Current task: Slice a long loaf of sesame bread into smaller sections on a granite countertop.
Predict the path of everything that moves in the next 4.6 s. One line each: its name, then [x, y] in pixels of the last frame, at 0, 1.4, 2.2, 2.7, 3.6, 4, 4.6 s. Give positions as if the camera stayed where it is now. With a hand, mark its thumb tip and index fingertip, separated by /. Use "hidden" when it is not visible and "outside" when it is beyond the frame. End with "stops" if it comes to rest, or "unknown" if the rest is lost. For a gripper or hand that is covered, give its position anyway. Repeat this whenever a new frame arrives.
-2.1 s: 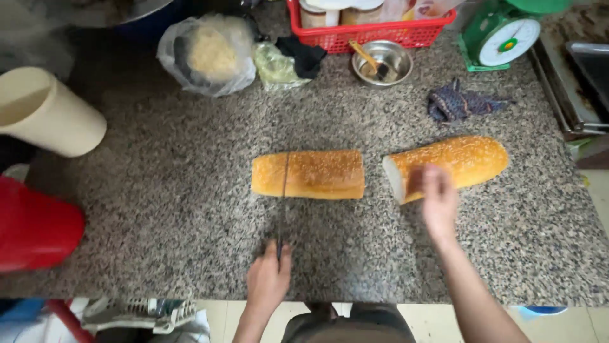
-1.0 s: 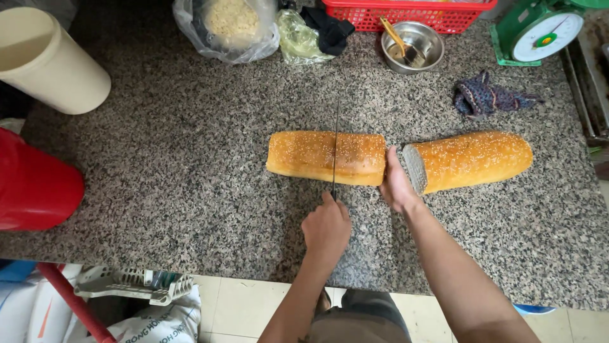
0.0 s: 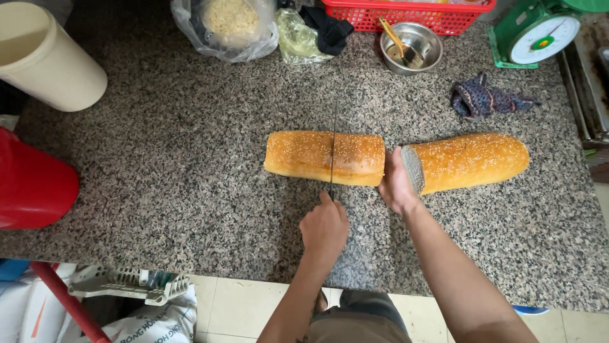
long bread knife: [332, 162] [334, 160] [334, 157] [333, 161] [333, 164] [331, 169] [330, 175]
left hand: [334, 203]/[322, 196] [338, 208]/[323, 198] [339, 206]/[323, 195] [336, 208]/[321, 198] [338, 210]/[321, 202] [336, 218]/[320, 208] [335, 225]/[319, 215]
right hand: [404, 148]/[382, 145] [329, 187]/[339, 131] [330, 184]/[338, 128] stops

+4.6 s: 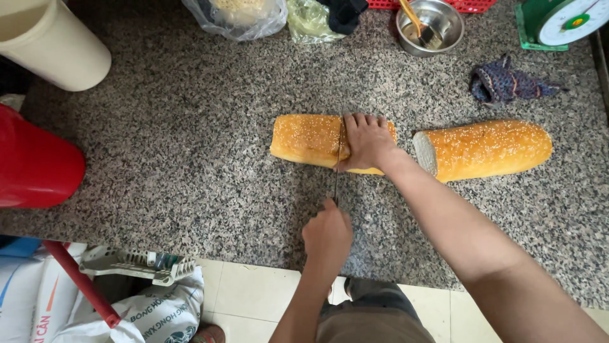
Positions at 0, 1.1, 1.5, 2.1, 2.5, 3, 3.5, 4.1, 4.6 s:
long bread knife: [338, 163] [334, 176] [333, 177] [334, 172] [333, 170] [332, 170] [329, 191] [329, 197] [303, 244]
left hand: [342, 214]/[326, 204] [340, 225]/[322, 213] [341, 223]/[322, 212] [340, 210]/[324, 199] [339, 206]/[322, 198] [339, 203]/[322, 195] [332, 240]/[321, 235] [332, 246]/[318, 237] [303, 289]/[296, 284]
right hand: [337, 170]/[346, 113] [335, 173]/[346, 114] [337, 173]/[346, 116] [335, 174]/[346, 116] [335, 174]/[345, 116] [334, 173]/[344, 116] [338, 173]/[344, 112] [337, 173]/[343, 112] [368, 170]/[361, 174]

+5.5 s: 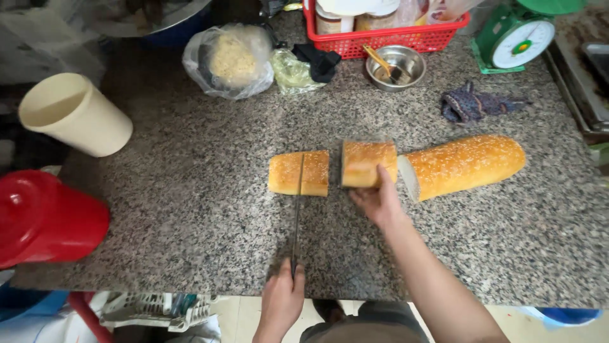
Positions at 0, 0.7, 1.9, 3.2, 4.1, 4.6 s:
long bread knife: [298, 217] [362, 173] [376, 171] [365, 176] stops
left hand: [299, 272]/[297, 267] [366, 212]/[352, 206] [385, 213]/[368, 205] [369, 221]/[355, 215] [370, 226]/[354, 218] [371, 221]/[354, 214]
right hand: [381, 166]/[369, 172] [383, 241]/[391, 216] [390, 232]/[390, 215] [361, 198]/[366, 145] stops

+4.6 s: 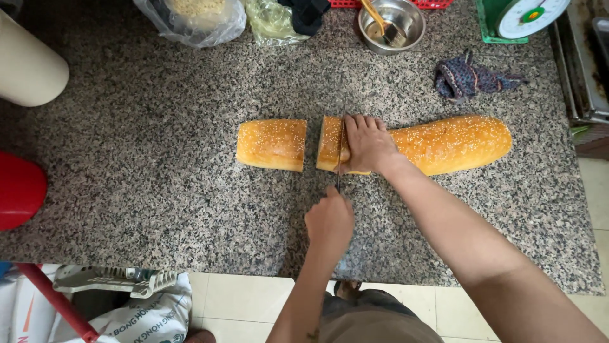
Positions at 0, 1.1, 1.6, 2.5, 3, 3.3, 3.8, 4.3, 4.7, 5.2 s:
long bread knife: [341, 151] [338, 165] [338, 156] [335, 167] [333, 178] [333, 164] [331, 177] stops
left hand: [344, 201]/[328, 192] [340, 214]/[326, 204] [342, 205]/[326, 194] [342, 212]/[324, 201] [335, 222]/[320, 212] [338, 207]/[320, 198] [333, 220]/[318, 210] [332, 219]/[318, 209] [334, 230]/[323, 229] [333, 223]/[325, 223]

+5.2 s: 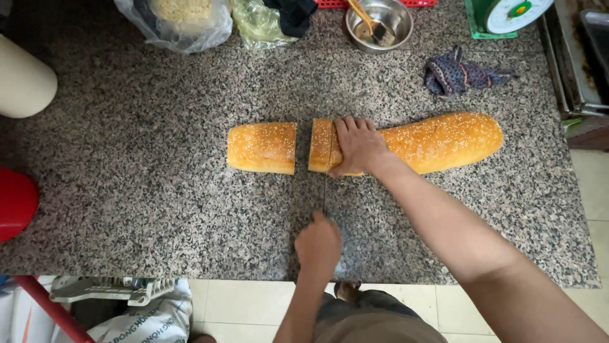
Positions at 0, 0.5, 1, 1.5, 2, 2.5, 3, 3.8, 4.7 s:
long bread knife: [325, 182] [327, 176] [324, 188] [320, 215] [313, 244] [344, 172] [349, 150] [350, 153] [348, 159]
left hand: [330, 226]/[322, 226] [332, 219]/[316, 209] [332, 231]/[319, 235] [327, 266]/[317, 267] [316, 292]/[307, 292] [346, 213]/[337, 215] [351, 197]/[336, 190] [352, 201]/[337, 193] [353, 209]/[334, 199]
right hand: [334, 177]/[340, 121] [331, 177]/[339, 120] [333, 175]/[337, 117] [333, 175]/[336, 114] [336, 177]/[334, 112] [373, 187]/[386, 118] [349, 180]/[365, 115] [345, 177]/[350, 117] [343, 175]/[353, 118]

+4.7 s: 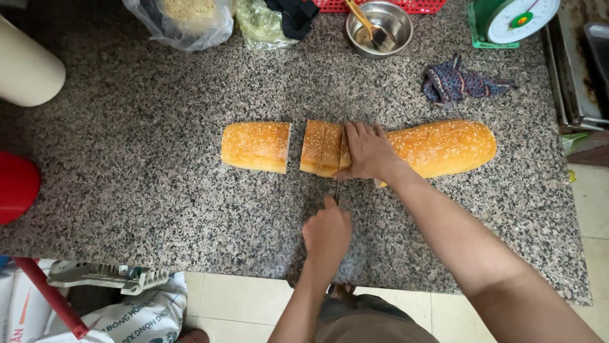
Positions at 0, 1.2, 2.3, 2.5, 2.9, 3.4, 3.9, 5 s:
long bread knife: [340, 162] [337, 180] [336, 172] [334, 191] [333, 192] [334, 181] [334, 175] [333, 176]
left hand: [342, 212]/[325, 201] [341, 227]/[325, 216] [338, 215]/[324, 205] [338, 232]/[321, 225] [336, 236]/[319, 225] [339, 224]/[323, 215] [339, 209]/[323, 202] [335, 212]/[326, 210]

